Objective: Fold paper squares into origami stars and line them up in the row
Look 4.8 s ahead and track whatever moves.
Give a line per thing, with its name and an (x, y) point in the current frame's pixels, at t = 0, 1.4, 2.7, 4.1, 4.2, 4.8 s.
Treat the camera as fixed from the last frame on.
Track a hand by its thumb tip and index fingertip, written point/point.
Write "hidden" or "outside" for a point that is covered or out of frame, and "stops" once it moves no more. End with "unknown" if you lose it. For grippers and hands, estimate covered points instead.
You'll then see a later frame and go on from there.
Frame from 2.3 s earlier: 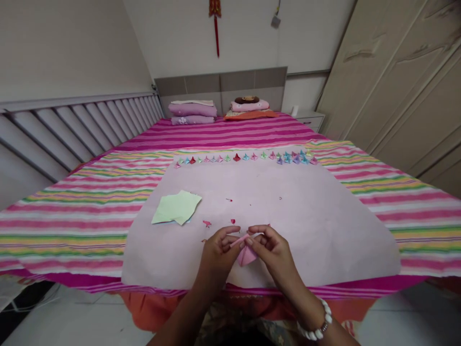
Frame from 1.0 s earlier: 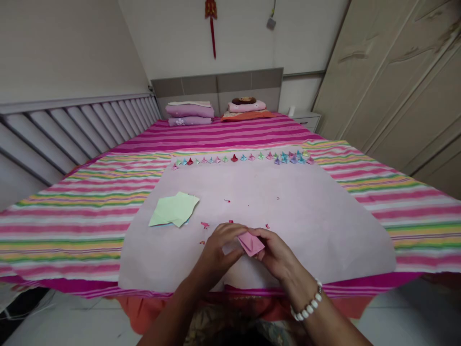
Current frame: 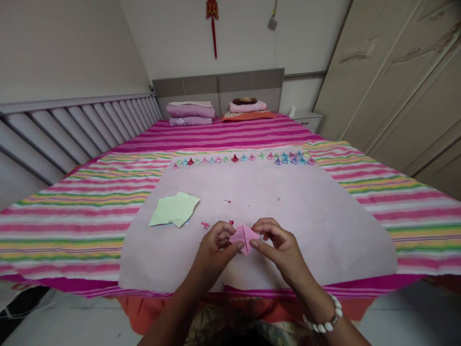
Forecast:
left hand: (244, 241)/(234, 237) (238, 245)/(247, 243) (244, 247)/(247, 239) (243, 244)/(247, 245) (244, 243)/(248, 244) (245, 242)/(234, 253)
right hand: (251, 240)/(252, 231) (253, 249)/(250, 247) (246, 245)/(249, 240) (247, 242)/(245, 234) (247, 241)/(247, 242) (251, 234)/(249, 247)

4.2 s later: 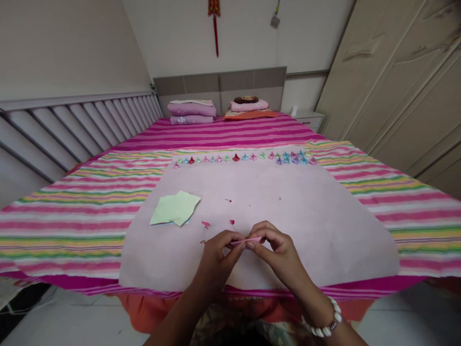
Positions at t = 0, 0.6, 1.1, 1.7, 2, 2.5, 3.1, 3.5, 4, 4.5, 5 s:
left hand: (245, 243)/(249, 244) (246, 242)/(235, 253) (244, 237)/(249, 234) (240, 238)/(244, 246) (240, 240)/(247, 248) (241, 241)/(248, 248) (243, 241)/(245, 239) (253, 248)/(249, 233) (239, 248)/(254, 253) (246, 244)/(249, 243) (245, 239)/(245, 238)
right hand: (248, 241)/(248, 242) (253, 234)/(251, 247) (253, 231)/(250, 234) (253, 230)/(250, 244) (248, 236)/(250, 247) (248, 240)/(245, 243) (246, 248)/(242, 239) (250, 244)/(247, 244) (250, 240)/(246, 239) (249, 233)/(246, 243) (245, 241)/(244, 249)

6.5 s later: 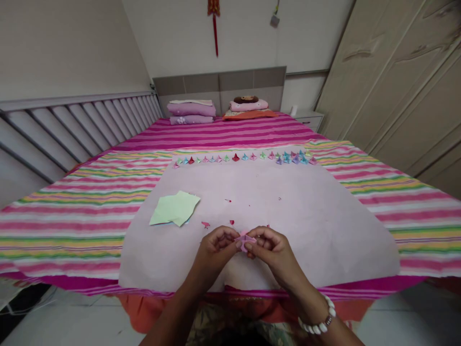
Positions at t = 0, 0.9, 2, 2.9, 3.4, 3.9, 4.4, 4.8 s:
right hand: (245, 243)/(246, 238) (247, 240)/(251, 233) (254, 237)/(252, 217) (244, 242)/(246, 241) (248, 239)/(250, 242) (251, 241)/(243, 233) (247, 242)/(244, 240) (244, 241)/(245, 241)

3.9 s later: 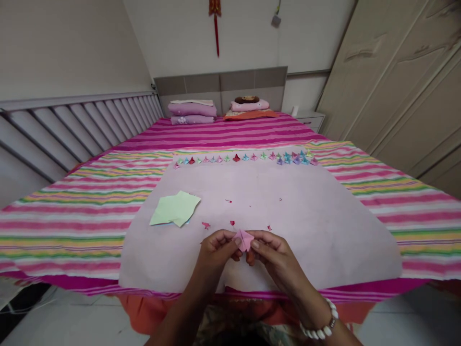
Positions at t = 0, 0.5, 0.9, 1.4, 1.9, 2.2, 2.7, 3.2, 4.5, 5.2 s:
pink origami paper star: (244, 241) (245, 243) (244, 244) (246, 246) (248, 247) (249, 243) (245, 243) (244, 247) (247, 223) (245, 218)
left hand: (241, 239)/(242, 243) (245, 240)/(247, 238) (244, 242)/(248, 241) (245, 242)/(250, 240) (246, 245)/(254, 249) (249, 249)/(251, 246) (248, 251)/(243, 230) (242, 239)/(241, 249) (243, 222)/(247, 223) (241, 218)/(245, 219)
right hand: (252, 242)/(244, 234) (248, 243)/(245, 241) (245, 242)/(246, 242) (250, 242)/(251, 240) (249, 243)/(250, 242) (251, 241)/(247, 232) (246, 242)/(249, 246) (248, 240)/(248, 251) (248, 217)/(249, 225) (248, 215)/(246, 218)

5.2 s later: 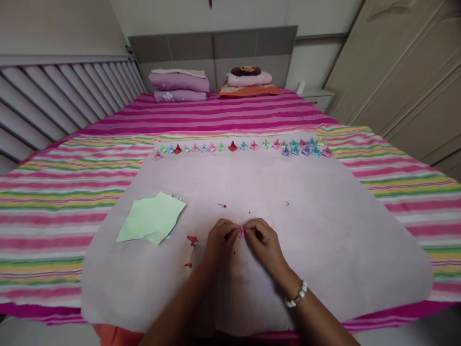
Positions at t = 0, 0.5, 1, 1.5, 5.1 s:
pink origami paper star: (241, 231) (240, 231) (241, 231) (240, 231) (276, 152)
left hand: (237, 230)/(242, 232) (230, 229)/(230, 228) (231, 232)/(239, 233) (236, 235)/(238, 230) unknown
right hand: (246, 229)/(243, 233) (251, 232)/(247, 233) (251, 231)/(246, 235) (247, 234)/(246, 235) (245, 228)/(240, 221)

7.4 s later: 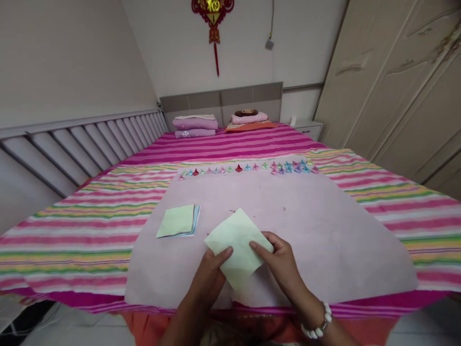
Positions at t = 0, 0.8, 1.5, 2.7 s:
light green paper square: (238, 248) (240, 265) (249, 256) (254, 244)
left hand: (232, 243)/(234, 231) (239, 250)/(244, 248) (237, 249)/(247, 255) (231, 252)/(227, 247)
right hand: (251, 242)/(251, 240) (254, 249)/(251, 246) (267, 239)/(270, 247) (267, 240)/(270, 251)

